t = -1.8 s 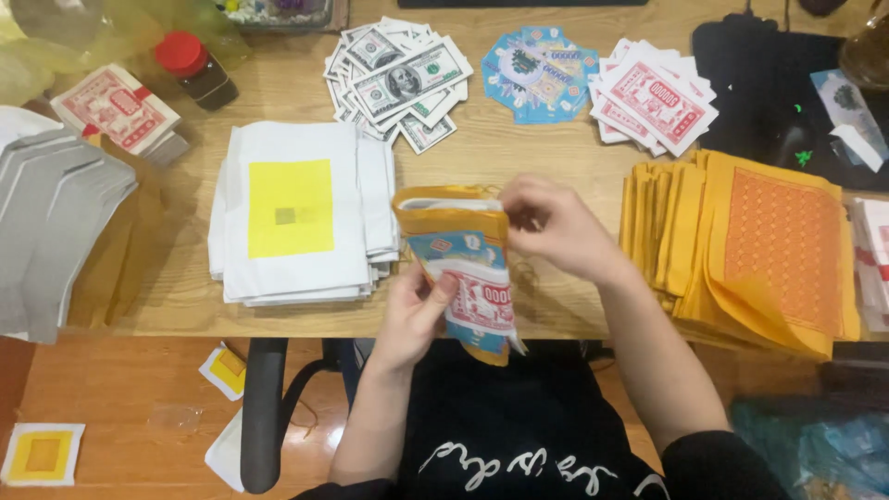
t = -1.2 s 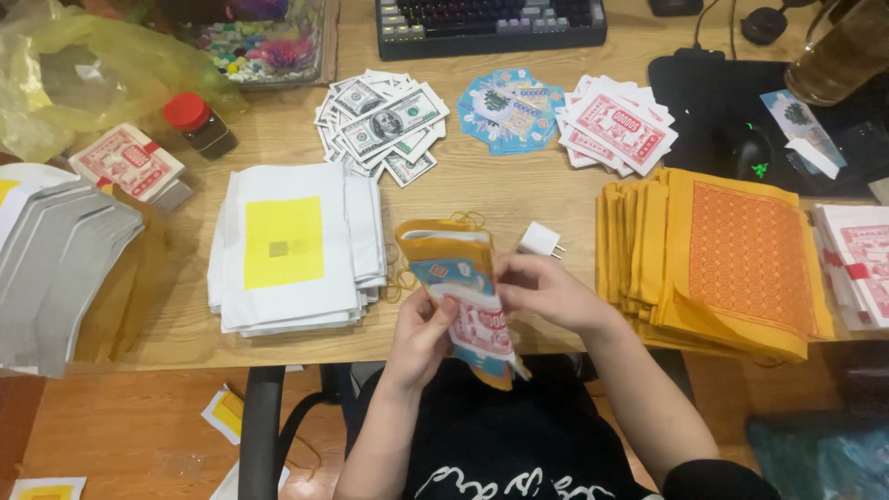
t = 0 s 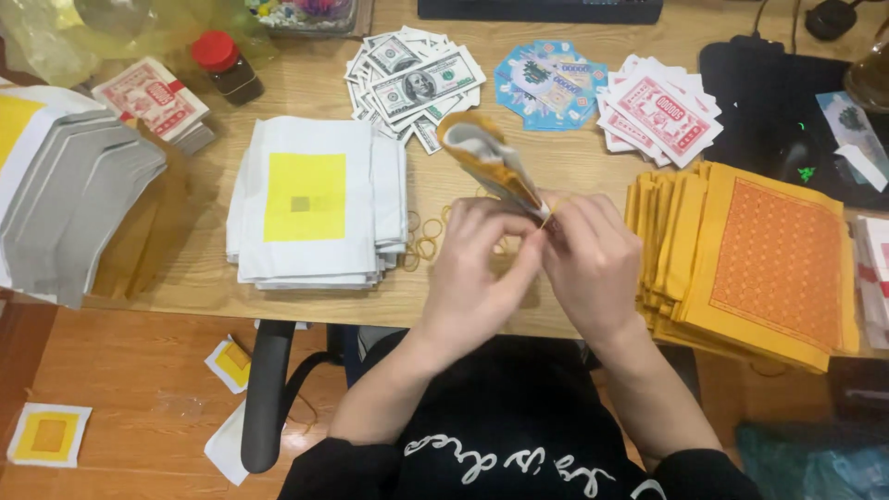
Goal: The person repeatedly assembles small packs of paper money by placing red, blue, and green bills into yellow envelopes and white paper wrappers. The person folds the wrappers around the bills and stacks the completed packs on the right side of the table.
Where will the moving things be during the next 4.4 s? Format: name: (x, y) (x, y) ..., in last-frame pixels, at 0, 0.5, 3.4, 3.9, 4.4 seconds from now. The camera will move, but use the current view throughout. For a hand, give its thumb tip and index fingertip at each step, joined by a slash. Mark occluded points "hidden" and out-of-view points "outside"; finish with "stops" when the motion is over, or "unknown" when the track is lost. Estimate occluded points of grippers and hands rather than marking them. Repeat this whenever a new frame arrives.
folded yellow pack with blue and red bills: (500, 174) (582, 187) hidden hidden hidden
left hand: (534, 236)/(535, 240) (522, 205)/(506, 154) (285, 210)/(219, 172) (271, 206)/(254, 179) (274, 198)/(253, 167)
right hand: (550, 217)/(537, 210) (579, 201)/(593, 178) unknown

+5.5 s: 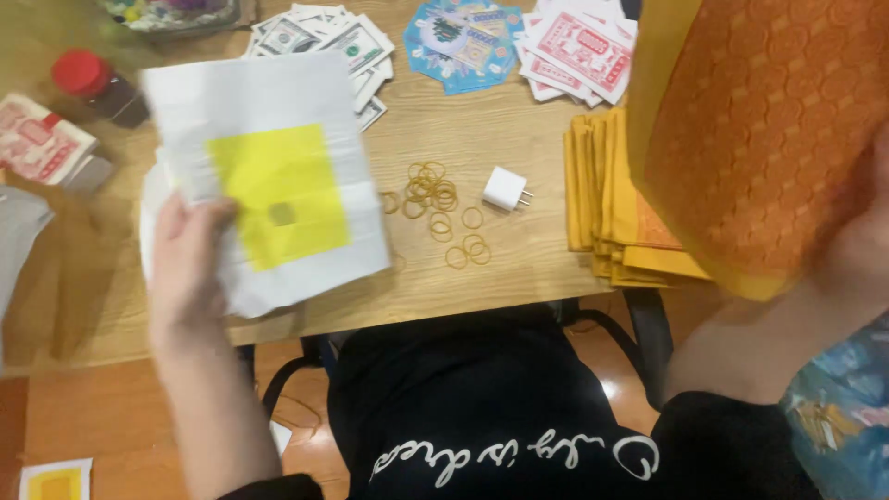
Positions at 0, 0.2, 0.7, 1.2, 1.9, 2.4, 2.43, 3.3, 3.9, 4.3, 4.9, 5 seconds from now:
white paper with yellow square: (275, 187) (366, 188) (433, 196) (508, 205) (483, 249) (490, 284) (495, 309) (412, 230) (402, 225) (404, 223) (356, 215) (348, 213)
yellow paper with orange pattern: (546, 192) (486, 193) (456, 175) (599, 157) (475, 228) (483, 238) (479, 266) (365, 214) (351, 212) (345, 212) (302, 171) (294, 182)
blue bill: hidden hidden hidden hidden hidden (445, 41) (445, 41) (445, 41) (437, 16) outside (259, 161) (262, 175)
left hand: (234, 207)/(228, 185) (361, 186)/(377, 170) (401, 190)/(415, 159) (524, 277)/(556, 248) (417, 259)/(414, 236) (401, 264)/(422, 242) (401, 269)/(424, 249) (363, 226)/(366, 200) (354, 223)/(363, 202) (351, 218)/(359, 197) (310, 188)/(316, 168) (302, 200)/(311, 177)

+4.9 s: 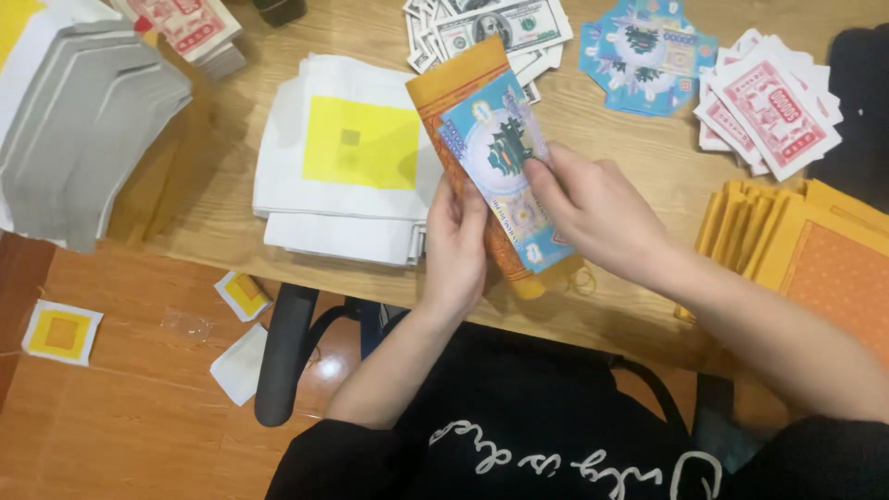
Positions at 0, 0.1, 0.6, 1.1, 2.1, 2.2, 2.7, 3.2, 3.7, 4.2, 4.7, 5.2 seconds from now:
white paper with yellow square: (496, 216) (489, 212) (451, 191) (445, 191) (505, 198) (518, 202) (545, 198) (574, 193) (608, 188) (443, 159) (499, 172) (561, 193)
yellow paper with orange pattern: (489, 167) (476, 175) (392, 181) (380, 164) (471, 193) (477, 203) (582, 211) (590, 220) (598, 253) (433, 225) (490, 252) (538, 287)
blue bill: (506, 169) (487, 178) (376, 177) (361, 161) (485, 200) (497, 201) (616, 205) (645, 191) (637, 258) (426, 212) (512, 239) (578, 269)
green dollar bill: (503, 31) (503, 31) (476, 38) (453, 68) hidden hidden hidden hidden hidden hidden hidden hidden
red and white bill: (779, 110) (779, 110) (779, 110) (779, 110) (769, 90) (752, 101) (649, 225) (646, 226) (592, 291) (467, 267) (499, 281) (542, 306)
left hand: (471, 178)/(472, 152) (461, 189)/(461, 160) (386, 199)/(378, 163) (383, 188)/(379, 157) (466, 219)/(462, 184) (472, 220)/(468, 182) (571, 212)/(567, 182) (578, 222)/(573, 188) (582, 283)/(572, 227) (423, 236)/(435, 205) (477, 254)/(487, 234) (534, 277)/(550, 255)
right hand: (526, 171)/(537, 193) (508, 179)/(524, 194) (519, 71)/(475, 4) (483, 55)/(494, 81) (760, 132)/(772, 85) (799, 102)/(785, 84) (705, 250)/(687, 176) (647, 274)/(610, 223) (609, 284)/(632, 250) (593, 217)/(593, 206) (584, 220)/(587, 216) (595, 274)/(585, 289)

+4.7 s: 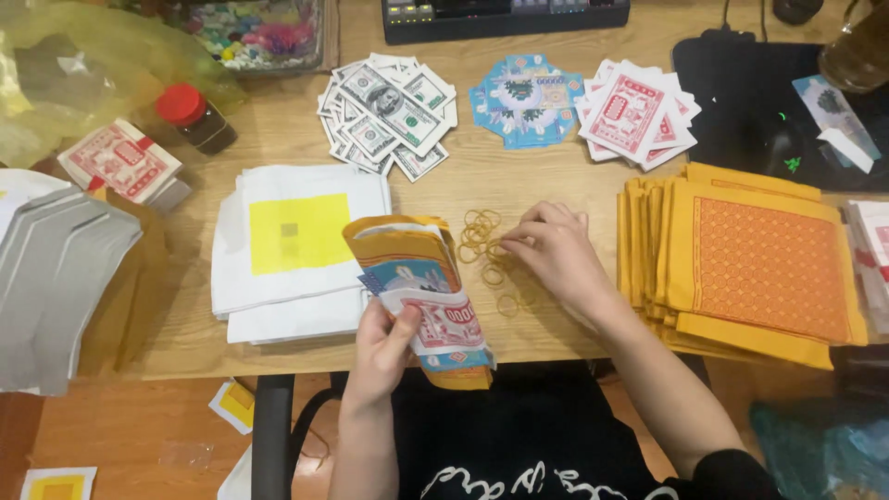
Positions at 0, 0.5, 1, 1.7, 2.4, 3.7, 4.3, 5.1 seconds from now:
white paper with yellow square: (410, 229) (466, 232) (469, 232) (475, 232) hidden (529, 162) (586, 234) hidden
yellow paper with orange pattern: (421, 299) (472, 318) (465, 304) (482, 249) (587, 267) (522, 241) (586, 307) outside
blue bill: (414, 282) (463, 285) (460, 279) hidden hidden (524, 227) (563, 259) hidden
red and white bill: (438, 322) (484, 342) (478, 330) (554, 307) (553, 319) (614, 281) (676, 336) outside
left hand: (409, 303)/(416, 283) (463, 310)/(476, 288) (454, 307)/(456, 276) (537, 309)/(524, 305) (451, 300)/(458, 307) (504, 247)/(490, 207) (549, 278)/(552, 249) (461, 311)/(478, 264)
right hand: (505, 248)/(506, 245) (514, 293)/(514, 308) (573, 290)/(557, 246) (537, 292)/(531, 282) (570, 281)/(570, 263) (578, 295)/(574, 285) (675, 380)/(603, 273) outside

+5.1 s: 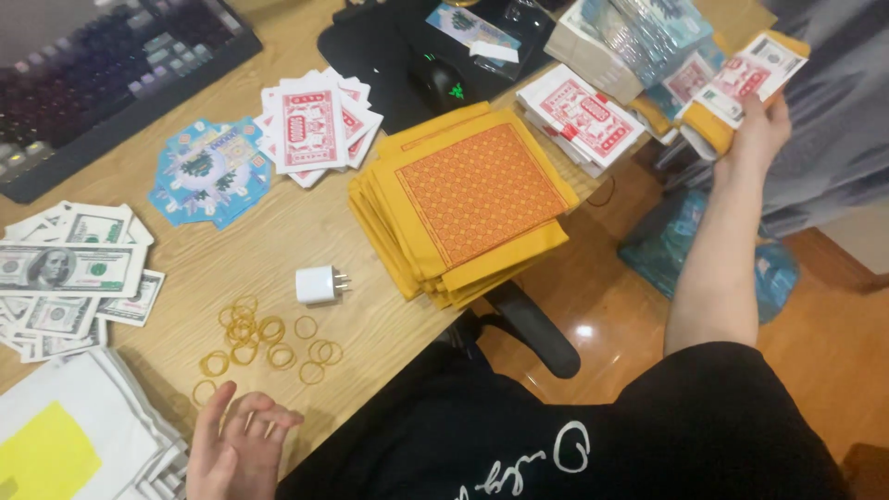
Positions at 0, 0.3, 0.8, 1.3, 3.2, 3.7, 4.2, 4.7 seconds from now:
yellow paper with orange pattern: (743, 92) (689, 75) (685, 79) (688, 81) hidden hidden hidden hidden
green dollar bill: (750, 81) (698, 62) hidden hidden hidden hidden hidden hidden
red and white bill: (743, 79) (693, 63) hidden hidden hidden hidden hidden hidden
white paper with yellow square: (42, 451) (42, 451) (42, 451) (42, 451) (145, 361) (274, 305) (278, 305) (298, 302)
yellow paper with orange pattern: (479, 192) (479, 192) (479, 192) (479, 192) (345, 178) (311, 183) (299, 206) (310, 205)
left hand: (231, 449)/(228, 385) (224, 446)/(222, 383) (203, 462)/(202, 419) (238, 430)/(239, 399) outside (140, 350)/(169, 352) (154, 343)/(181, 337) (171, 344)/(172, 333)
right hand: (746, 88)/(760, 72) (697, 80)/(700, 66) (675, 64)/(682, 64) (666, 71)/(687, 46) (380, 171)/(372, 126) (339, 262)/(311, 228) (342, 264)/(310, 235) (333, 278)/(320, 239)

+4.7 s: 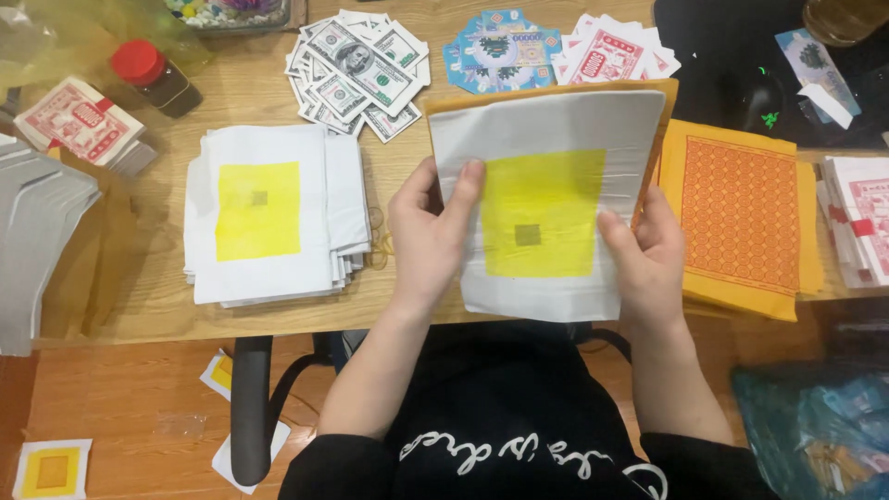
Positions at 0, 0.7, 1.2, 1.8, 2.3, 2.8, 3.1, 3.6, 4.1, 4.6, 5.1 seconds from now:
white paper with yellow square: (542, 211) (521, 272) (536, 335) (494, 295) (245, 229) (331, 217) (347, 226) (372, 240) (376, 216) (336, 113) (393, 191)
yellow paper with orange pattern: (653, 139) (533, 184) (538, 287) (451, 293) (196, 246) (273, 240) (333, 250) (315, 241) (325, 214) (349, 176) (360, 204)
green dollar bill: (361, 64) (361, 64) (361, 64) (361, 64) (348, 57) (290, 31) (352, 252) (330, 249) (329, 228) (371, 200) (366, 222)
blue bill: (508, 49) (508, 49) (508, 49) (508, 49) (508, 49) (508, 49) (508, 49) (508, 49) (479, 29) (409, 157) (395, 178)
red and white bill: (606, 58) (606, 58) (606, 58) (606, 58) (606, 58) (606, 58) (606, 58) (606, 58) (606, 58) (606, 58) (597, 78)
left hand: (478, 174)/(476, 167) (466, 224)/(467, 222) (383, 295)/(463, 276) (433, 280)/(455, 270) (186, 248)/(203, 224) (263, 233)/(272, 209) (309, 235)/(331, 205) (309, 240)/(309, 207) (317, 220)/(319, 193) (358, 198)/(347, 163) (357, 220)/(352, 192)
right hand: (607, 212)/(616, 173) (636, 198)/(565, 190) (615, 277)/(575, 256) (529, 96)/(509, 95) (355, 94)/(356, 60) (324, 32)/(317, 43) (351, 263)/(339, 262) (487, 51)/(475, 38) (503, 34)/(490, 15) (403, 176)/(382, 189) (568, 57)/(601, 66)

